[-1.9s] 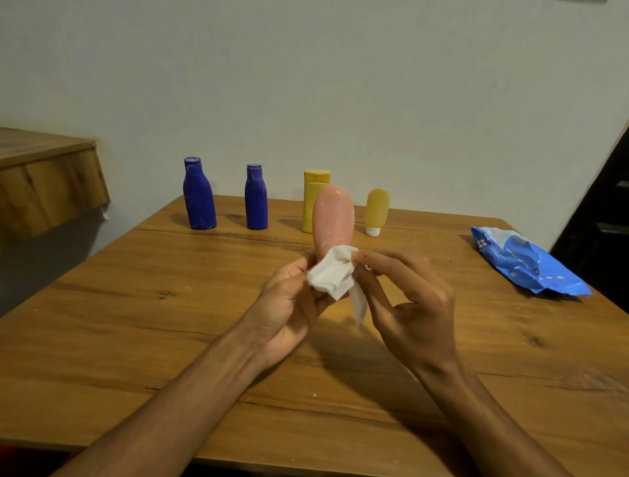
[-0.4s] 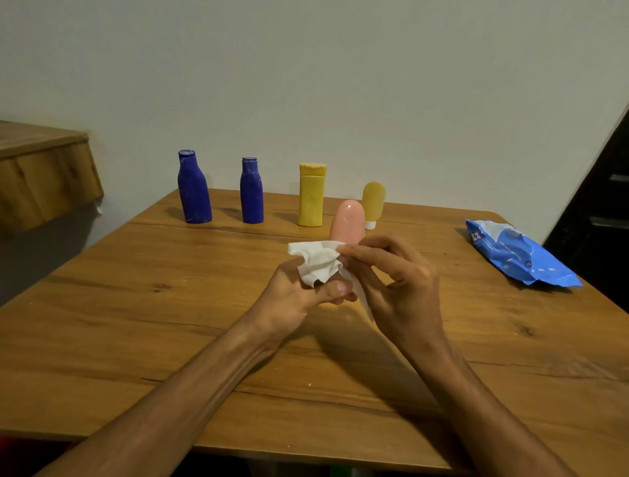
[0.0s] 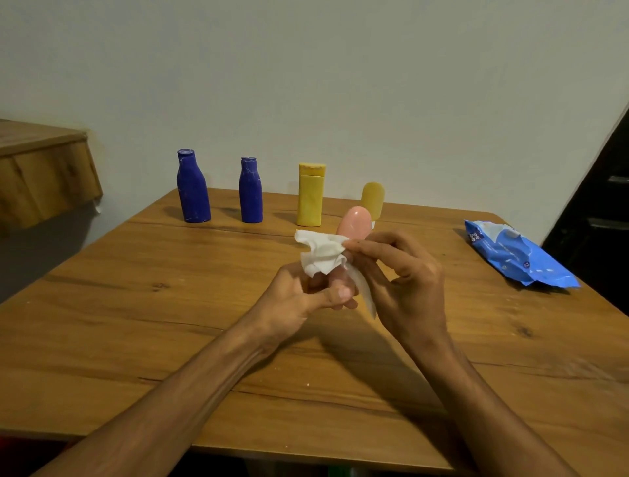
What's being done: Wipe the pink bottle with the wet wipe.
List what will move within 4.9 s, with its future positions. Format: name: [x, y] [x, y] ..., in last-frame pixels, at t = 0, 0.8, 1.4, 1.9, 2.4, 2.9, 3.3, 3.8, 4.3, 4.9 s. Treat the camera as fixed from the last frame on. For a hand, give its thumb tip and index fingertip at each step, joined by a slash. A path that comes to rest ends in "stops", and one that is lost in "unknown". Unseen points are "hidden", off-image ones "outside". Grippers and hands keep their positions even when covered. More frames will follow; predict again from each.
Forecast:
pink bottle: [352, 234] [344, 230] [340, 231] [340, 236] [344, 234] [343, 259] [340, 254] [350, 264] [348, 272] [357, 265]
white wet wipe: [326, 254] [322, 255] [325, 259] [346, 248] [336, 249] [351, 246] [346, 240] [347, 240] [329, 247] [356, 229]
left hand: [352, 288]/[352, 270] [347, 279]/[350, 259] [339, 276]/[347, 263] [339, 274]/[353, 260] [346, 278]/[351, 266] [346, 281]/[352, 266] [343, 277]/[354, 261] [352, 287]/[357, 277] [352, 293]/[352, 285] [354, 296]/[357, 274]
right hand: [352, 257]/[349, 240] [349, 260]/[346, 239] [347, 262]/[343, 243] [365, 247]/[362, 227] [358, 256]/[356, 233] [369, 248]/[367, 227] [367, 245]/[367, 223] [368, 245]/[368, 223] [359, 251]/[355, 233] [379, 235]/[382, 217]

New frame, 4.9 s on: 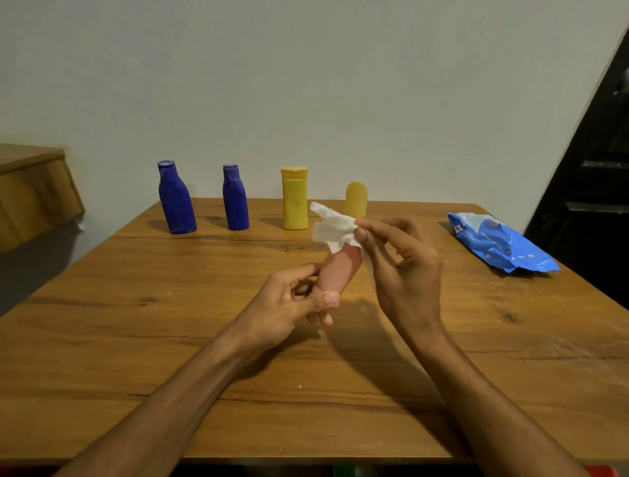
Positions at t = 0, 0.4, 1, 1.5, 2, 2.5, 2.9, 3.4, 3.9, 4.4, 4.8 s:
pink bottle: [340, 265] [333, 255] [331, 254] [321, 254] [335, 265] [335, 274] [331, 245] [335, 263] [320, 243] [338, 264] [331, 262]
white wet wipe: [336, 229] [345, 221] [343, 225] [328, 239] [344, 230] [316, 246] [294, 263] [336, 228] [321, 253] [344, 225] [337, 228]
left hand: [338, 295]/[341, 274] [333, 283]/[339, 272] [329, 279]/[341, 271] [324, 274]/[337, 263] [338, 291]/[340, 292] [336, 296]/[340, 284] [326, 289]/[331, 285] [338, 289]/[340, 288] [314, 271]/[331, 262] [340, 294]/[344, 286] [330, 287]/[340, 285]
right hand: [359, 233]/[361, 216] [359, 234]/[360, 219] [357, 237]/[358, 223] [345, 249]/[343, 233] [360, 238]/[363, 221] [343, 249]/[340, 234] [319, 279]/[314, 264] [358, 238]/[360, 221] [332, 258]/[331, 242] [362, 234]/[362, 220] [354, 241]/[356, 227]

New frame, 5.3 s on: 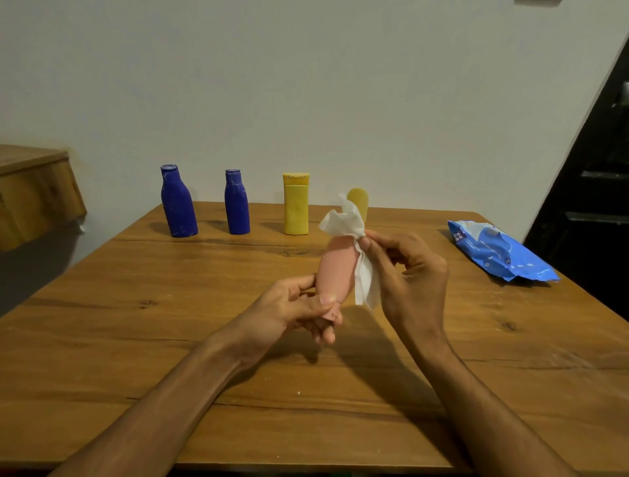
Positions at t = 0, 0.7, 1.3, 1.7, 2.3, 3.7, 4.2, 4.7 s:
pink bottle: [337, 269] [330, 280] [332, 258] [308, 247] [295, 256] [289, 253] [292, 256] [291, 258]
white wet wipe: [349, 228] [303, 265] [363, 229] [333, 250] [342, 250] [312, 283] [295, 292] [293, 296]
left hand: [338, 298]/[345, 291] [334, 304]/[335, 305] [330, 288]/[337, 277] [319, 272]/[335, 266] [301, 259]/[320, 260] [305, 274]/[317, 273] [301, 273]/[321, 275] [295, 257]/[307, 267]
right hand: [366, 241]/[368, 226] [331, 269]/[323, 255] [365, 238]/[364, 229] [335, 264]/[336, 259] [351, 253]/[352, 244] [326, 280]/[328, 270] [316, 285]/[319, 280] [310, 298]/[316, 286]

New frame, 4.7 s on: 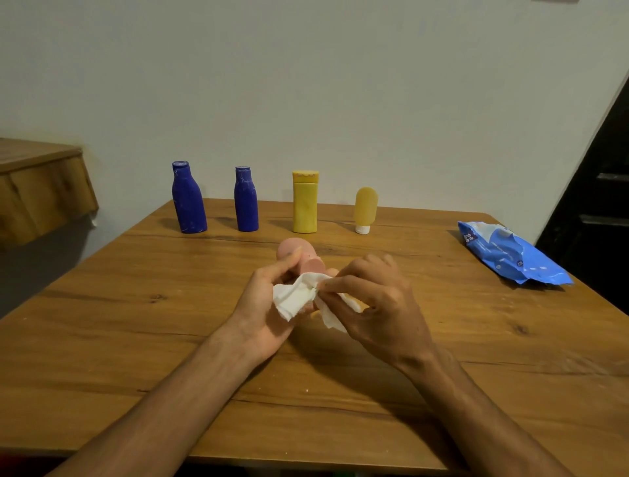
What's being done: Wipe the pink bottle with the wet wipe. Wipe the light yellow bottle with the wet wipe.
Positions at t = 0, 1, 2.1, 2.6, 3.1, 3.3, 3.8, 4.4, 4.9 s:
pink bottle: [302, 256] [297, 243] [408, 241] [448, 255] stops
light yellow bottle with white cap: [366, 209] [366, 209] [366, 209] [366, 209] [366, 209] [366, 209] [366, 209] [365, 200] [343, 191]
white wet wipe: [303, 294] [327, 282] [409, 281] [450, 295] [438, 295] [388, 278] [362, 237] [358, 234] [359, 240]
left hand: [305, 254]/[316, 265] [311, 259]/[324, 253] [412, 270]/[410, 262] [444, 280]/[440, 254] [431, 277]/[430, 256] [376, 250]/[378, 240] [361, 232]/[349, 214] [368, 221]/[356, 208] [358, 217]/[338, 196]
right hand: [319, 296]/[326, 285] [338, 273]/[332, 254] [420, 268]/[415, 259] [460, 286]/[457, 279] [445, 283]/[443, 277] [397, 263]/[393, 261] [373, 229]/[373, 228] [367, 223]/[366, 222] [363, 223]/[355, 216]

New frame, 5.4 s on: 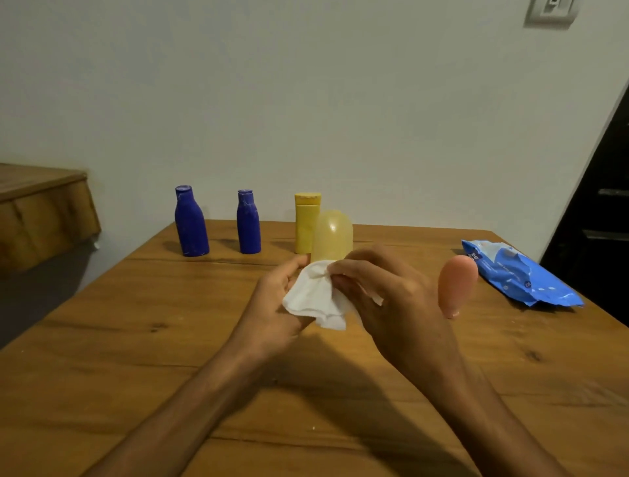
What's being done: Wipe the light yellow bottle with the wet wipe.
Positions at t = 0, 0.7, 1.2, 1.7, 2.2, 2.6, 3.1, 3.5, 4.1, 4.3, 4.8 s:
light yellow bottle with white cap: [332, 243] [344, 256] [351, 265] [361, 263] [354, 261] [347, 255] [337, 255] [335, 273] [343, 282] [346, 284] [351, 301]
white wet wipe: [316, 293] [314, 298] [314, 307] [317, 295] [322, 291] [326, 286] [333, 285] [345, 283] [352, 280] [345, 281] [356, 267]
left hand: [330, 297]/[322, 259] [327, 317]/[321, 274] [336, 319]/[317, 285] [352, 327]/[347, 296] [348, 327]/[346, 291] [338, 320]/[346, 286] [336, 315]/[338, 280] [340, 320]/[336, 281] [346, 327]/[340, 283] [346, 331]/[342, 286] [354, 344]/[350, 292]
right hand: [335, 282]/[334, 266] [337, 290]/[338, 275] [331, 312]/[334, 294] [341, 301]/[338, 283] [351, 291]/[351, 274] [354, 286]/[353, 267] [349, 286]/[351, 271] [360, 280]/[359, 263] [369, 277]/[370, 260] [367, 277]/[368, 259] [378, 265]/[378, 249]

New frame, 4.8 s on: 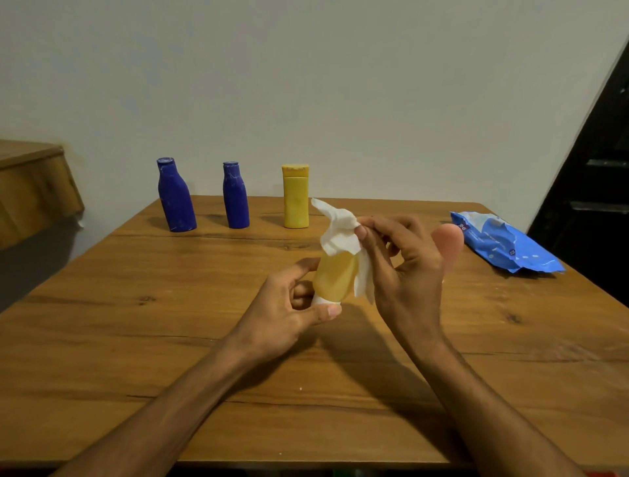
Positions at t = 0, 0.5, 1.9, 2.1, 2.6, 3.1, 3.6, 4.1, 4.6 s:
light yellow bottle with white cap: [336, 268] [336, 278] [327, 235] [332, 248] [340, 269] [336, 276] [337, 273] [330, 263] [340, 266]
white wet wipe: [341, 233] [329, 242] [294, 268] [319, 250] [332, 241] [318, 247] [322, 243] [322, 239] [343, 227]
left hand: [339, 309]/[336, 259] [341, 312]/[341, 266] [320, 289]/[317, 263] [333, 290]/[335, 259] [345, 307]/[335, 263] [340, 306]/[338, 267] [340, 309]/[336, 267] [331, 290]/[326, 260] [339, 303]/[334, 270]
right hand: [362, 231]/[363, 215] [357, 241]/[353, 227] [322, 268]/[319, 255] [341, 248]/[342, 232] [354, 239]/[353, 224] [343, 247]/[340, 233] [349, 246]/[348, 231] [344, 247]/[345, 231] [366, 230]/[369, 218]

